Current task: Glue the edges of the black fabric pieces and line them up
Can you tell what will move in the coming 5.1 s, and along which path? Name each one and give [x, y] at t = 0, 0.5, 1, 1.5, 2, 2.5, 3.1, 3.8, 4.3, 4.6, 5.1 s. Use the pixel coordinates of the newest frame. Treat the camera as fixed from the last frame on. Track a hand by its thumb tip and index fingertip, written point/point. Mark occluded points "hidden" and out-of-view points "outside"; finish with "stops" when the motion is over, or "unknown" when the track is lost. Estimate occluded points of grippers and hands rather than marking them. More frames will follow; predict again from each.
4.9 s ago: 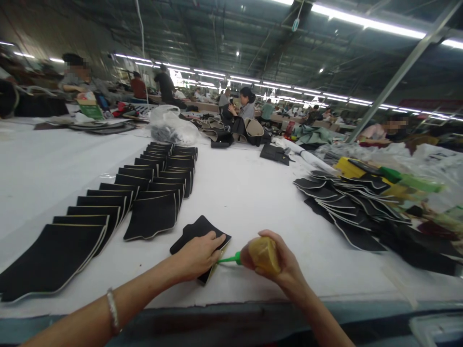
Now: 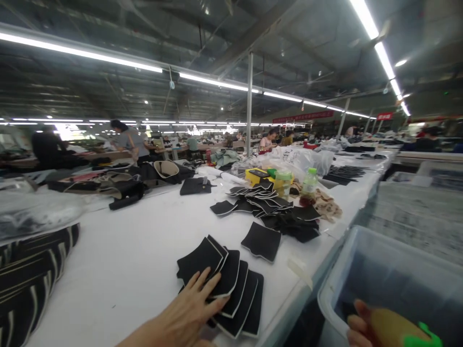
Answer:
glue bottle with green nozzle: hidden hidden outside outside [210, 345] outside outside outside outside outside outside
black fabric piece: [200, 261] [191, 268] outside outside outside outside outside outside outside stops
fanned stack of black fabric pieces: [231, 287] [218, 291] stops
left hand: outside/[231, 301] [195, 294]/[197, 283] outside outside outside outside outside outside outside stops

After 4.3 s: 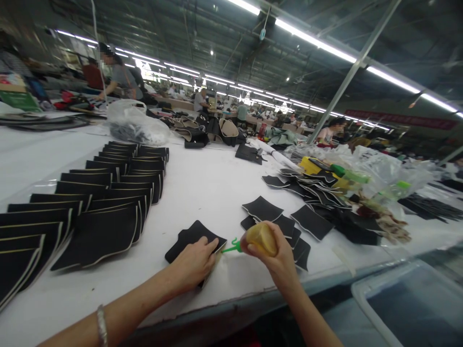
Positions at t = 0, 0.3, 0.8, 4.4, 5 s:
glue bottle with green nozzle: [258, 241] [257, 249] [252, 258] [413, 297] [290, 250]
black fabric piece: [195, 247] [196, 248] [195, 248] [94, 247] [94, 247]
black fabric piece: [263, 209] [263, 209] [263, 209] [194, 250] [193, 248]
left hand: [214, 250]/[221, 241] [214, 251]/[220, 240] [213, 251]/[219, 240] [171, 241]/[189, 245] [215, 261]/[211, 248]
right hand: [249, 246]/[259, 227] [249, 255]/[257, 234] [247, 266]/[255, 240] outside/[385, 268] [295, 252]/[300, 235]

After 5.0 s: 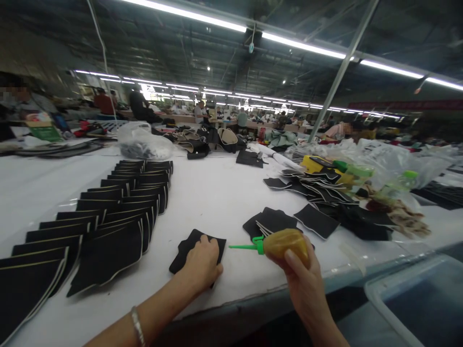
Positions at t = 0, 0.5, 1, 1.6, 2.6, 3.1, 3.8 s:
glue bottle with green nozzle: [284, 247] [283, 244] [283, 245] [252, 243] [252, 248] [248, 265] [254, 255]
left hand: [217, 264]/[213, 251] [213, 261]/[213, 254] [213, 257]/[215, 255] [211, 253]/[215, 258] stops
right hand: [287, 248]/[294, 232] [285, 242]/[290, 230] [283, 244]/[290, 232] [243, 251]/[255, 225] [247, 253]/[252, 231] [245, 271]/[249, 241] [251, 260]/[256, 234]

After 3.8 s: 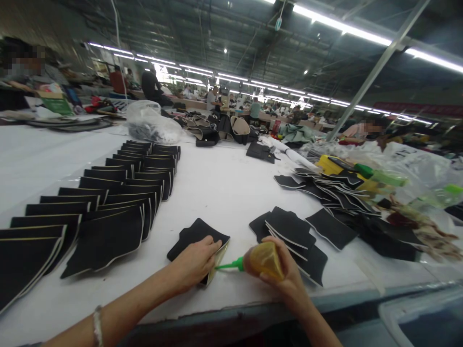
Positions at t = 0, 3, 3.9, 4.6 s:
glue bottle with green nozzle: [263, 261] outside outside [388, 309]
black fabric piece: [199, 246] [97, 249] stops
black fabric piece: hidden [276, 237] [267, 243] [208, 251]
left hand: [217, 251]/[224, 249] [235, 209]/[222, 185] [272, 231]/[267, 227] [183, 273]/[208, 270]
right hand: [260, 268]/[266, 238] outside outside [426, 319]/[354, 277]

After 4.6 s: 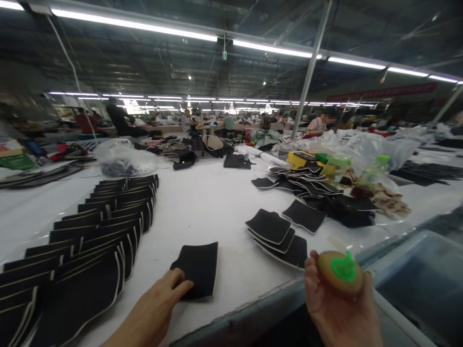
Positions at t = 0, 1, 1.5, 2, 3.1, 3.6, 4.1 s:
glue bottle with green nozzle: [340, 273] [279, 252] [245, 247] [237, 250] [238, 260] [238, 266] [237, 268]
black fabric piece: [195, 270] [190, 263] stops
left hand: [170, 299]/[196, 288] [207, 275]/[208, 267] [200, 266]/[210, 266] [202, 269]/[213, 261] stops
right hand: [360, 271]/[317, 254] [279, 251]/[284, 236] [235, 255]/[246, 229] [227, 257]/[236, 230] [234, 263]/[239, 239] [234, 272]/[239, 243] [235, 274]/[238, 245]

